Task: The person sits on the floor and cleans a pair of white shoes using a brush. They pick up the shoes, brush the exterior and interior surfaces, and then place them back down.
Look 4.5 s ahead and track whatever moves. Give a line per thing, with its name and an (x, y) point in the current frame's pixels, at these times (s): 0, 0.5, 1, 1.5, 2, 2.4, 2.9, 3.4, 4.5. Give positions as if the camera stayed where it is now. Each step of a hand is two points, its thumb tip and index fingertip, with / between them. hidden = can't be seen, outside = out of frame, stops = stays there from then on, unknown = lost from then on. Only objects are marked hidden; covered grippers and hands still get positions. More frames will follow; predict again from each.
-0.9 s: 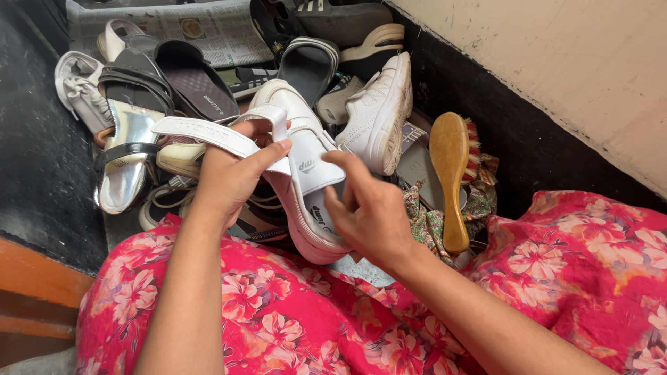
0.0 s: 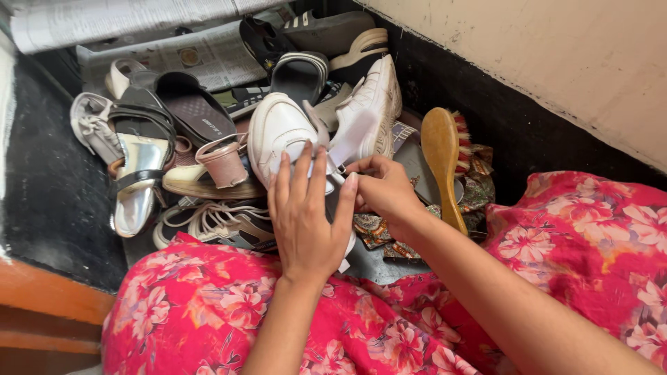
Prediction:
white strap sneaker: (297, 161) (312, 165) (321, 179) (313, 183) (310, 183) (310, 184) (317, 184) (323, 165) (336, 173)
white strap sneaker: (371, 109) (371, 109) (371, 109) (374, 98) (374, 96) (378, 146) (374, 140) (379, 145) (390, 141)
left hand: (351, 183)/(318, 148) (358, 200)/(342, 160) (335, 197)/(298, 151) (303, 187)/(278, 185) (292, 200)/(282, 211) (294, 198)/(280, 205) (302, 195)/(282, 193) (315, 148)/(290, 153) (326, 183)/(309, 164)
right hand: (353, 178)/(349, 171) (373, 165)/(384, 145) (370, 183)/(358, 167) (350, 126)/(340, 104) (350, 145)/(356, 123) (381, 195)/(393, 165) (365, 196)/(378, 167) (359, 176)/(375, 179) (359, 201)/(377, 191)

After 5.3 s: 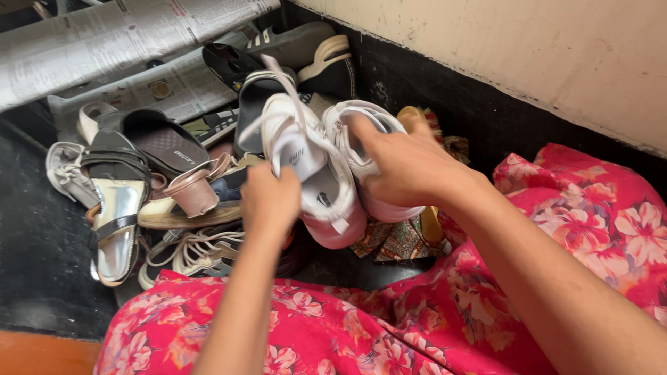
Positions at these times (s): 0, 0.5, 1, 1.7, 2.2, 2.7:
white strap sneaker: (311, 170) (307, 140) (368, 11) outside (400, 4) (393, 2)
white strap sneaker: (370, 154) (370, 144) (437, 39) (426, 67) (432, 58) (427, 56)
grey slide sandal with checked strap: (397, 149) (397, 149) (397, 149) (376, 146) (375, 147) (381, 148)
left hand: (287, 168)/(280, 175) (298, 118)/(274, 130) (341, 153)/(344, 109) (340, 134)/(363, 102) (347, 145)/(377, 106) (347, 164)/(348, 129)
right hand: (373, 188)/(363, 164) (350, 204)/(326, 161) (383, 87)/(372, 39) (417, 41)/(409, 17) (435, 40)/(440, 13) (431, 36)/(430, 11)

